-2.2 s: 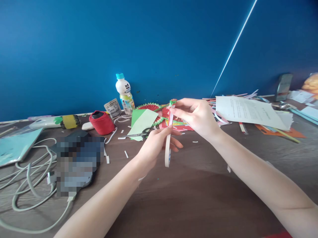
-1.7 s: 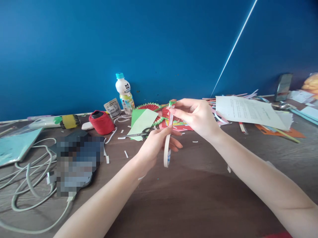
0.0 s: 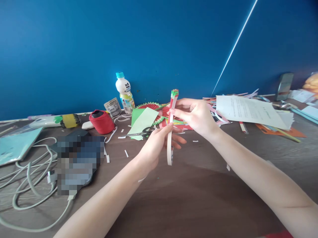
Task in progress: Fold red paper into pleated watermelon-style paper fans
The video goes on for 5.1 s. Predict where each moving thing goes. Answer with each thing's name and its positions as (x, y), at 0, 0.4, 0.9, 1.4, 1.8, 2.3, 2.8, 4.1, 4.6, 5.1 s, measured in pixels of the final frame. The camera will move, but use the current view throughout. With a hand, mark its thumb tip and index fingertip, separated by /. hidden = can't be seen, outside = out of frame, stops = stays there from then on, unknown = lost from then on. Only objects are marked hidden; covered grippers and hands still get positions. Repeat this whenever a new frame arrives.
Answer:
folded red pleated paper with green edge: (172, 106) (172, 106) (171, 107) (169, 107) (173, 103) (173, 104) (173, 103) (163, 105) (165, 103) (167, 100)
left hand: (174, 121)/(183, 132) (172, 123)/(181, 132) (172, 124)/(181, 133) (171, 125)/(178, 132) (179, 127)/(182, 139) (178, 129)/(184, 139) (176, 126)/(183, 141) (172, 124)/(180, 139) (174, 126)/(182, 135) (175, 125)/(183, 141)
right hand: (169, 111)/(167, 109) (169, 111)/(167, 110) (169, 113)/(165, 110) (167, 118)/(165, 116) (169, 112)/(169, 113) (170, 110)/(169, 112) (170, 110)/(169, 112) (167, 121)/(163, 116) (168, 117)/(166, 115) (169, 114)/(168, 112)

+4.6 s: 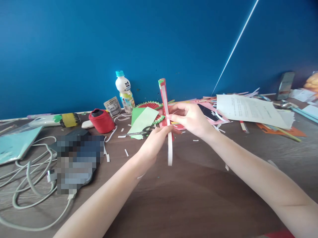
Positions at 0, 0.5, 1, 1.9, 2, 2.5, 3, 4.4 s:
folded red pleated paper with green edge: (164, 102) (167, 99) (167, 98) (167, 98) (167, 98) (157, 100) (162, 97) (167, 96)
roll of white double-sided tape: (170, 149) (172, 152) (171, 152) (168, 152) (168, 152) (163, 150) (164, 146) (172, 151)
left hand: (174, 126)/(182, 134) (174, 124)/(183, 141) (175, 125)/(182, 140) (175, 123)/(180, 137) (176, 123)/(180, 136) (174, 125)/(177, 136) (173, 124)/(180, 134) (174, 126)/(183, 141)

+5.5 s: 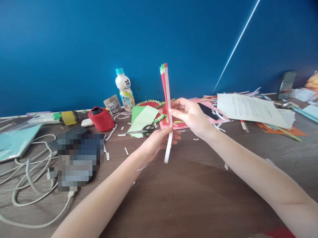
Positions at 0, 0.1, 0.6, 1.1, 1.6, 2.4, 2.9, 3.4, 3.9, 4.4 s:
folded red pleated paper with green edge: (166, 95) (166, 92) (170, 88) (169, 87) (165, 94) (164, 106) (147, 107) (150, 100) (152, 96) (146, 99)
roll of white double-sided tape: (168, 147) (169, 147) (164, 144) (164, 144) (166, 147) (169, 147) (161, 142) (159, 147) stops
black-handled scissors: (144, 131) (144, 131) (144, 131) (144, 131) (144, 131) (144, 131) (144, 131) (144, 131) (156, 128) (180, 124)
left hand: (173, 123)/(180, 134) (173, 122)/(179, 135) (171, 125)/(179, 133) (171, 126)/(178, 134) (175, 127)/(177, 138) (173, 128)/(168, 128) (157, 126)/(158, 122) (154, 131)/(158, 124) (157, 132)/(161, 124) (154, 132)/(158, 123)
right hand: (168, 111)/(169, 109) (167, 116)/(168, 110) (167, 116)/(167, 115) (166, 116)/(167, 115) (168, 117)/(167, 116) (165, 123)/(165, 121) (171, 120)/(168, 120) (153, 131)/(154, 135) (161, 133)/(158, 133) (184, 129)/(174, 129)

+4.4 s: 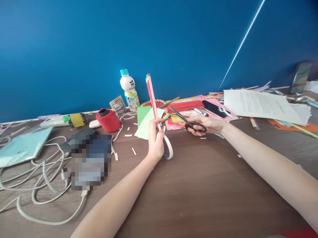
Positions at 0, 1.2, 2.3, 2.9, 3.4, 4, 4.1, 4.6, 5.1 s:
folded red pleated paper with green edge: (152, 99) (160, 98) (166, 98) (169, 100) (169, 100) (170, 100) (170, 100) (160, 100) (177, 105)
black-handled scissors: (189, 124) (193, 131) (192, 132) (192, 132) (192, 132) (192, 132) (192, 132) (198, 132) (190, 132)
left hand: (161, 131)/(164, 123) (164, 133)/(169, 123) (168, 134)/(174, 125) (168, 133)/(174, 126) (168, 133)/(174, 126) (167, 134)/(175, 126) (168, 134)/(175, 126) (163, 134)/(169, 122) (165, 133)/(176, 127)
right hand: (192, 128)/(181, 128) (198, 136)/(188, 143) (198, 135)/(187, 142) (197, 137)/(187, 142) (197, 136)/(189, 141) (199, 135)/(190, 140) (198, 136)/(189, 141) (199, 137)/(189, 137) (186, 126)/(187, 129)

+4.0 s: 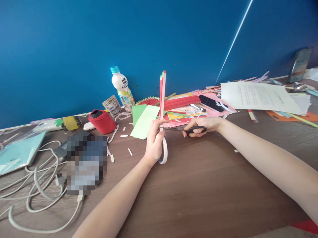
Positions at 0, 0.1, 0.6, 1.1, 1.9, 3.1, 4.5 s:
folded red pleated paper with green edge: (162, 97) (162, 97) (153, 98) (170, 102) (184, 107) (182, 87) (170, 136)
roll of white double-sided tape: (163, 151) (163, 151) (160, 150) (157, 149) (151, 153) (137, 159) (137, 159)
black-handled scissors: (186, 130) (186, 130) (193, 130) (187, 132) stops
left hand: (162, 133)/(169, 125) (162, 133)/(169, 125) (158, 133)/(164, 120) (159, 133)/(171, 126) (158, 139)/(173, 139) (202, 147)/(206, 151) (162, 112)/(163, 117)
right hand: (194, 133)/(186, 138) (194, 133)/(186, 138) (195, 135)/(186, 135) (182, 123)/(183, 127) (176, 112)/(175, 117) (172, 91)/(173, 94) (167, 144)/(171, 141)

